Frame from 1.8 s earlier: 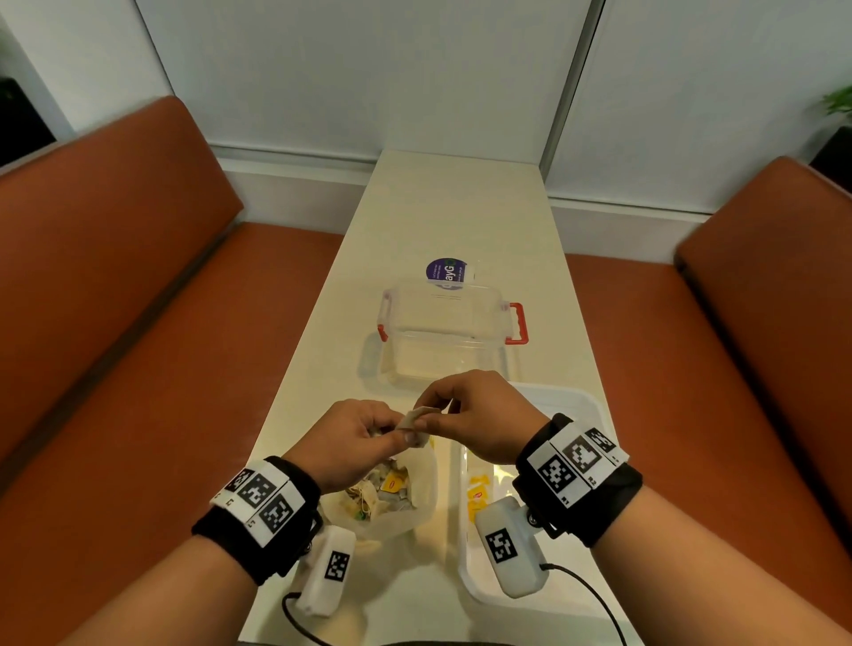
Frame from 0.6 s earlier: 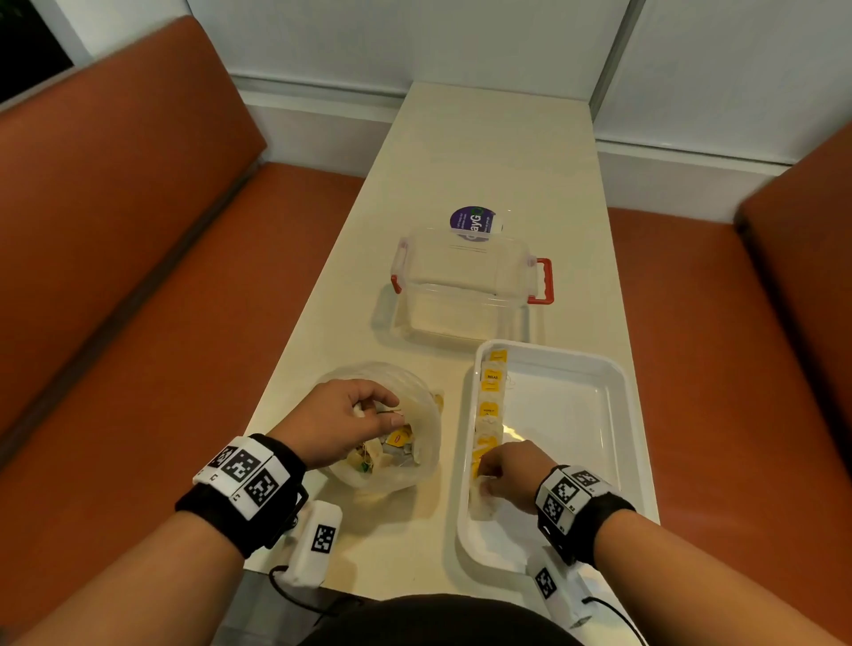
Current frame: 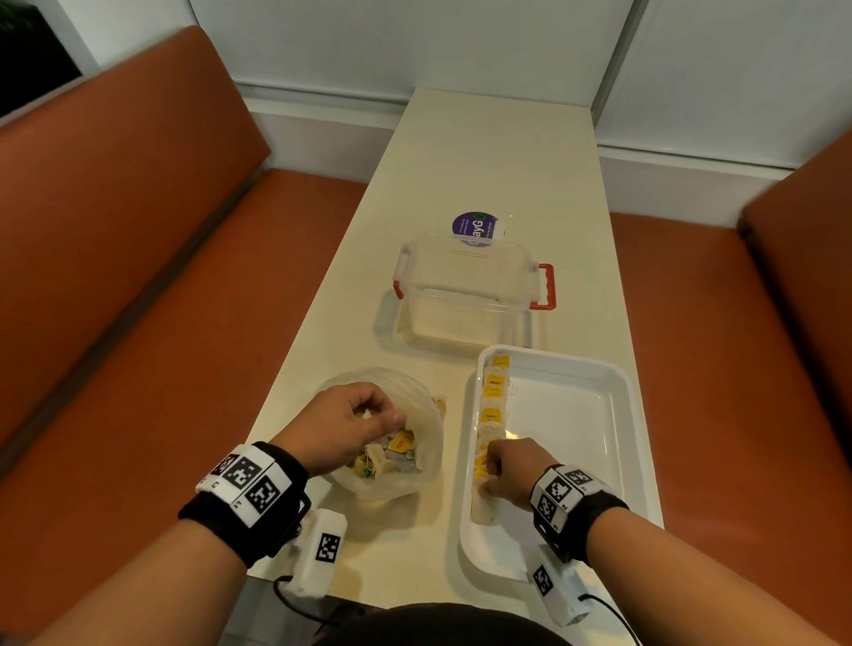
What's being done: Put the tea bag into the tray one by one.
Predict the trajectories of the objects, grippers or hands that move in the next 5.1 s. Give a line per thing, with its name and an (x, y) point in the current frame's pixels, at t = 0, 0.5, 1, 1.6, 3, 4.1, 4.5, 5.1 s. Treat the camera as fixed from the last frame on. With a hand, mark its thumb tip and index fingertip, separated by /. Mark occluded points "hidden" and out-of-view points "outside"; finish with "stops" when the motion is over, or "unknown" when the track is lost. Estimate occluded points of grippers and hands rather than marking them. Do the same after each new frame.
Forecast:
plain white tea bag: (371, 414) (379, 420) (367, 396) (395, 407) (486, 507) hidden hidden hidden
clear plastic bag of tea bags: (386, 442) (386, 442) (386, 442) (386, 442) (386, 442) (365, 435) (371, 443) (381, 439)
left hand: (404, 411)/(393, 419) (368, 378)/(397, 399) (378, 411)/(389, 377) (407, 423)/(417, 424) (475, 512)/(448, 505) (301, 434)/(286, 401) (357, 401)/(365, 397) (367, 438)/(365, 422)
right hand: (482, 485)/(492, 472) (388, 407)/(404, 392) (367, 387)/(369, 384) (387, 397)/(394, 401) (491, 493)/(493, 491) (413, 426)/(421, 372) (411, 417)/(412, 371) (421, 421)/(421, 375)

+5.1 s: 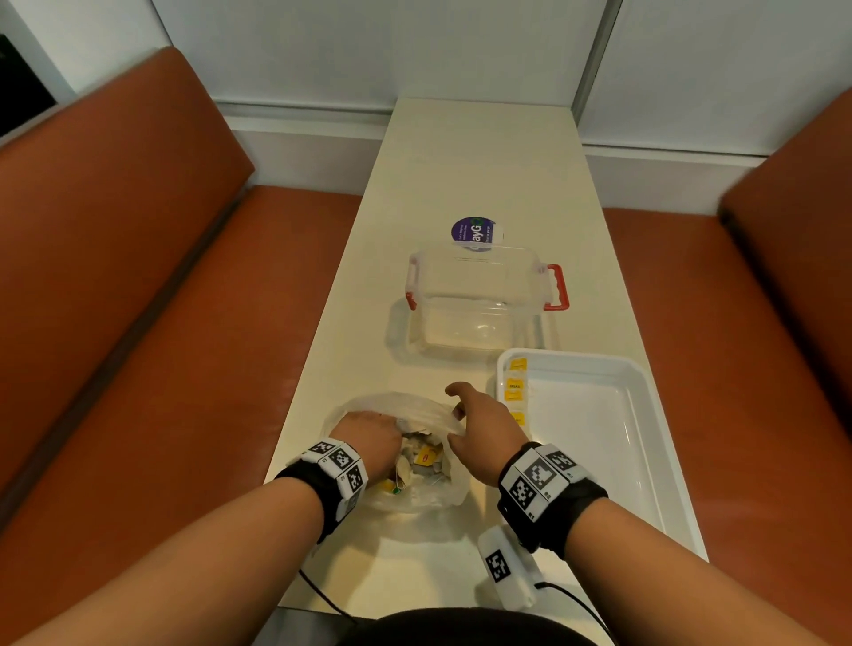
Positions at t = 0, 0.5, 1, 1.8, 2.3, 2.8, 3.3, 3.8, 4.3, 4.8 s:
tea bag with green tag: hidden hidden hidden hidden (406, 430) (410, 438) (403, 419) (406, 418) (420, 415) (462, 411)
tea bag with yellow tag: hidden hidden hidden hidden hidden hidden hidden hidden (364, 397) (422, 409)
left hand: (394, 454)/(389, 438) (387, 434)/(391, 434) (381, 432)/(369, 433) (406, 433)/(398, 426) (406, 428)/(398, 425) (403, 402)/(409, 416) (413, 417)/(424, 412) (424, 434)/(426, 415) (390, 376)/(385, 395) (472, 422)/(450, 429)
right hand: (452, 432)/(445, 386) (445, 421)/(441, 378) (384, 446)/(404, 420) (396, 434)/(416, 416) (404, 436)/(414, 421) (420, 433)/(419, 421) (422, 407)/(428, 391) (406, 412)/(412, 405) (424, 402)/(433, 398) (459, 398)/(462, 390)

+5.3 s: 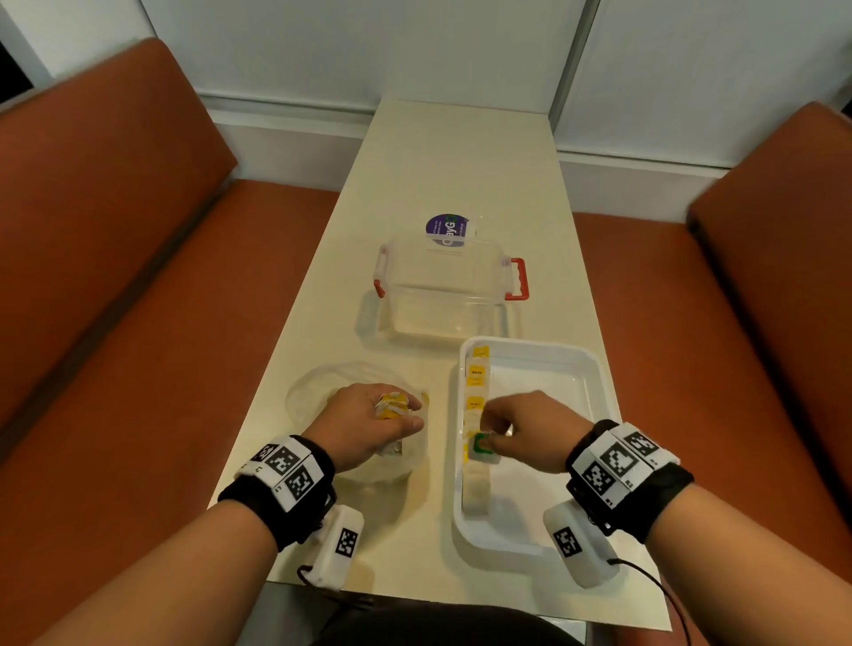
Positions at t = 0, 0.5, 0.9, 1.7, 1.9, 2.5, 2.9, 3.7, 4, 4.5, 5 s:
tea bag with green tag: (483, 446) (483, 511) (475, 513) (476, 499) stops
tea bag with yellow tag: (391, 406) (383, 417) (379, 420) (366, 428) (380, 428) (387, 413) (388, 409) (426, 381) (460, 378) (500, 387) (506, 367)
tea bag with yellow tag: hidden hidden hidden hidden hidden hidden hidden hidden (424, 364) (444, 376) (375, 382)
left hand: (420, 419)/(419, 408) (411, 429)/(408, 420) (409, 432)/(405, 423) (338, 369)/(390, 409) (344, 366)/(406, 408) (363, 364)/(407, 407) (380, 365)/(402, 397) (420, 379)/(416, 382) (448, 373)/(443, 383) (469, 386)/(467, 387) (400, 389)/(398, 391)
right hand: (478, 436)/(487, 433) (481, 503)/(481, 494) (474, 504)/(472, 492) (425, 412)/(434, 411) (379, 411)/(380, 393) (392, 402)/(390, 391) (391, 400)/(390, 396) (419, 372)/(415, 365) (450, 388)/(446, 385) (500, 390)/(498, 393) (509, 369)/(506, 370)

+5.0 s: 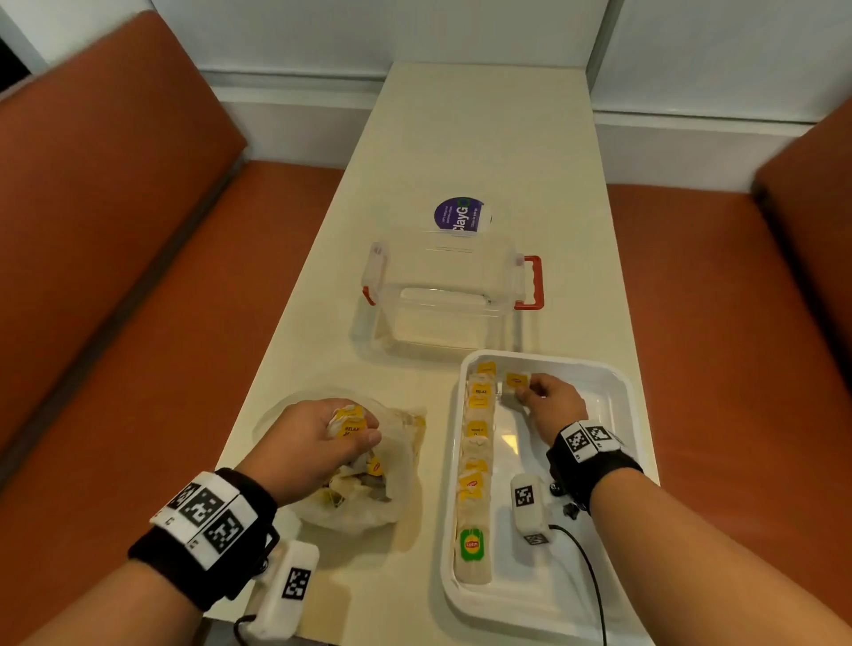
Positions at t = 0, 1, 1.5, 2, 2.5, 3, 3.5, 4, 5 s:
tea bag with yellow tag: (347, 422) (338, 427) (403, 439) (434, 429) (464, 419) (500, 402) (513, 401) (509, 395) hidden
tea bag with yellow tag: hidden hidden hidden (382, 409) (424, 405) (411, 407) (353, 428) (343, 438) (365, 444)
left hand: (377, 431)/(374, 433) (379, 437)/(364, 439) (425, 477)/(423, 450) (405, 397)/(420, 412) (448, 409)/(450, 417) (432, 409)/(439, 411) (376, 427)/(384, 433) (366, 437)/(372, 442) (388, 464)/(390, 448)
right hand: (519, 389)/(516, 390) (525, 384)/(535, 383) (401, 444)/(412, 426) (436, 425)/(437, 424) (458, 418)/(458, 400) (510, 402)/(505, 404) (516, 399)/(513, 401) (516, 390)/(518, 388) (447, 393)/(448, 391)

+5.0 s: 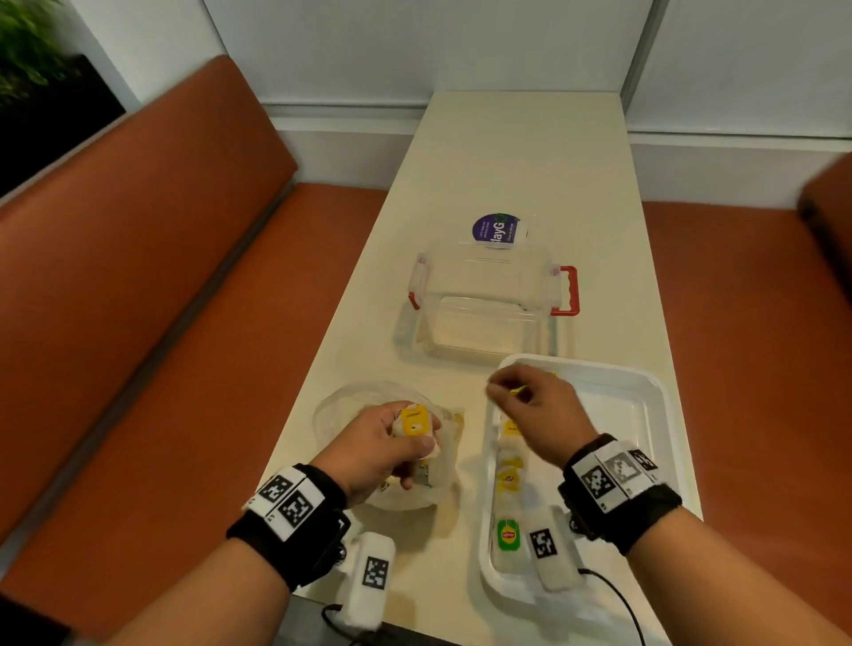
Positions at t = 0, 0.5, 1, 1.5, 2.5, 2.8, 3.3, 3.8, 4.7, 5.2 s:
tea bag with yellow tag: (415, 426) (453, 414) (469, 397) (483, 395) (554, 407) (547, 417) (543, 405) hidden hidden hidden
plain white tea bag: hidden hidden hidden (424, 390) (425, 412) (402, 417) (390, 419) (399, 423) (463, 426) (489, 417)
left hand: (435, 445)/(437, 432) (476, 447)/(465, 421) (475, 430)/(476, 407) (456, 396)/(458, 381) (452, 414)/(455, 408) (426, 417)/(430, 411) (416, 418)/(420, 414) (420, 452)/(423, 430) (442, 405)/(459, 417) (447, 402)/(452, 404)
right hand: (489, 386)/(489, 385) (466, 404)/(474, 403) (481, 388)/(489, 385) (487, 382)/(490, 380) (562, 409)/(560, 414) (552, 411)/(551, 417) (555, 399)/(558, 395) (515, 385)/(517, 386) (473, 418)/(472, 424) (495, 401)/(494, 408)

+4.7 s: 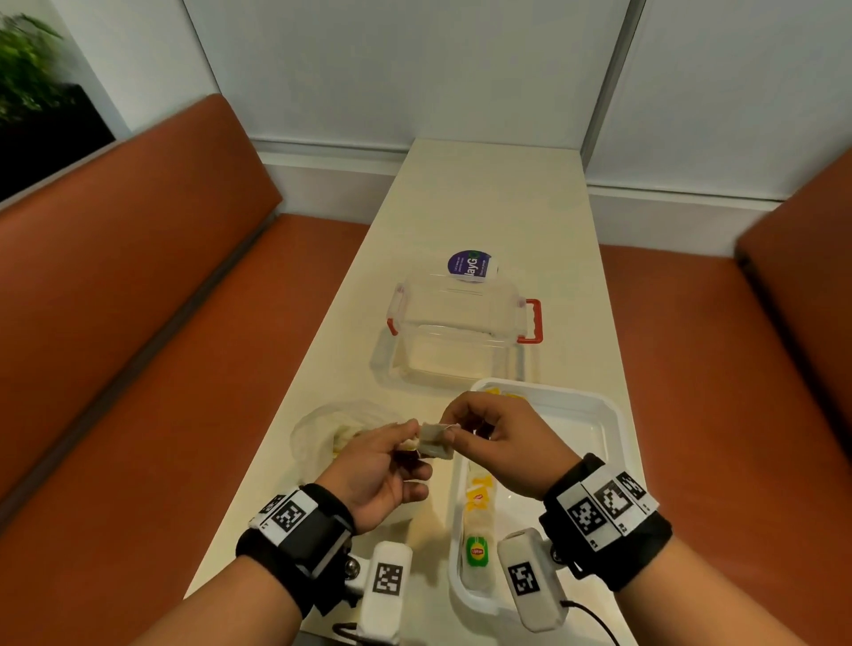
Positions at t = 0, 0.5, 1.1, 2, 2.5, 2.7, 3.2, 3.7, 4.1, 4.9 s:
plain white tea bag: (435, 440) (459, 430) (468, 407) (511, 440) stops
crumpled tea bag with yellow tag: (409, 446) (418, 445) (423, 402) (353, 433) (352, 436) (354, 435) (371, 458) (424, 450) (425, 444) (426, 397)
left hand: (417, 421)/(432, 434) (421, 417)/(426, 420) (457, 401)/(458, 407) (388, 432)/(386, 435) (386, 434)/(384, 440) (388, 435)/(386, 440) (384, 410)/(389, 433) (428, 418)/(447, 432) (430, 416)/(458, 428) (438, 404)/(445, 414)
right hand: (445, 430)/(444, 434) (465, 415)/(464, 421) (469, 412)/(468, 407) (515, 443)/(515, 447) (522, 437)/(521, 439) (523, 436)/(522, 441) (510, 418)/(518, 413) (445, 447)/(433, 439) (436, 449)/(426, 440) (431, 385)/(426, 381)

